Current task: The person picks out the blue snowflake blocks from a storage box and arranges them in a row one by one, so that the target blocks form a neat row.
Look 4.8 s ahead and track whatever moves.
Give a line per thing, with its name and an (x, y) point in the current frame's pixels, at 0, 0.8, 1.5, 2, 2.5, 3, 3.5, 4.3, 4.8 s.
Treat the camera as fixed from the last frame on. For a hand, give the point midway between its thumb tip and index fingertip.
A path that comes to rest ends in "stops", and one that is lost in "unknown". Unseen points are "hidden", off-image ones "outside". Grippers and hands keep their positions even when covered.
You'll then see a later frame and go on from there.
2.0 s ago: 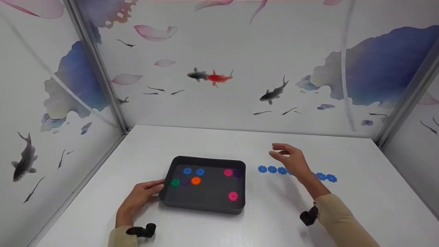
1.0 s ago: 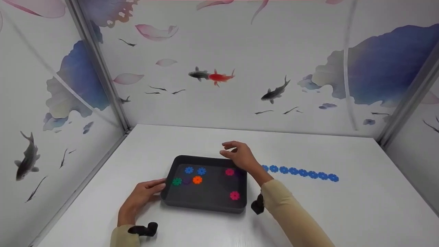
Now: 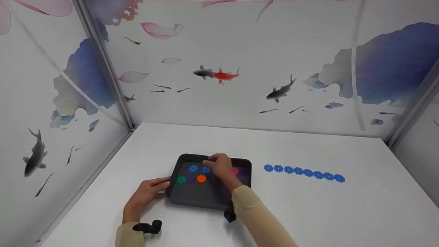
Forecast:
blue snowflake block: (206, 169) (206, 169) (206, 169) (205, 170) (205, 171) (205, 171) (205, 169) (210, 162) (227, 159)
right hand: (209, 161) (209, 167) (209, 168) (209, 170) (208, 171) (208, 171) (208, 171) (214, 163) (230, 160)

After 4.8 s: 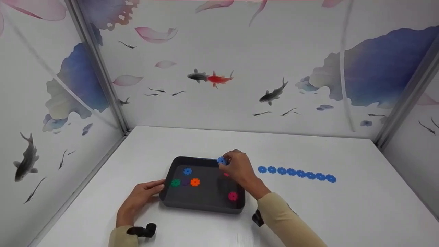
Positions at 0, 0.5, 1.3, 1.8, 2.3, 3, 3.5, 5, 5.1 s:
blue snowflake block: (222, 161) (248, 161) (279, 164) (302, 162) (325, 162) (344, 173) (343, 178) stops
right hand: (225, 162) (250, 163) (281, 166) (303, 163) (327, 164) (345, 176) (344, 180) (297, 152) (289, 153)

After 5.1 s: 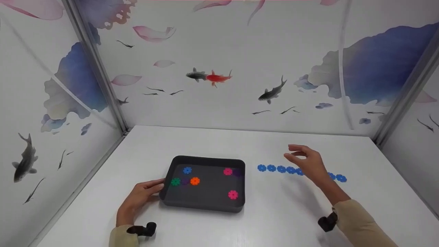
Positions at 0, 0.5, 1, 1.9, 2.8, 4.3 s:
right hand: (289, 151) (253, 153) (227, 152) (197, 158) (192, 166) (191, 172)

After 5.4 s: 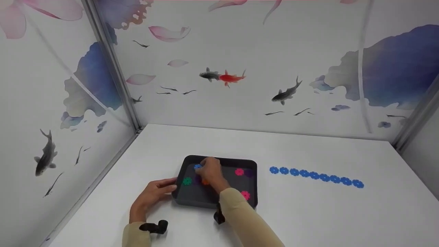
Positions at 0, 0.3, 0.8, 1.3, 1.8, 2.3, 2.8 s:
blue snowflake block: (198, 167) (199, 162) (218, 157) (252, 156) (285, 149) (332, 151) (360, 166)
right hand: (202, 168) (204, 163) (223, 159) (256, 158) (289, 152) (336, 153) (363, 168)

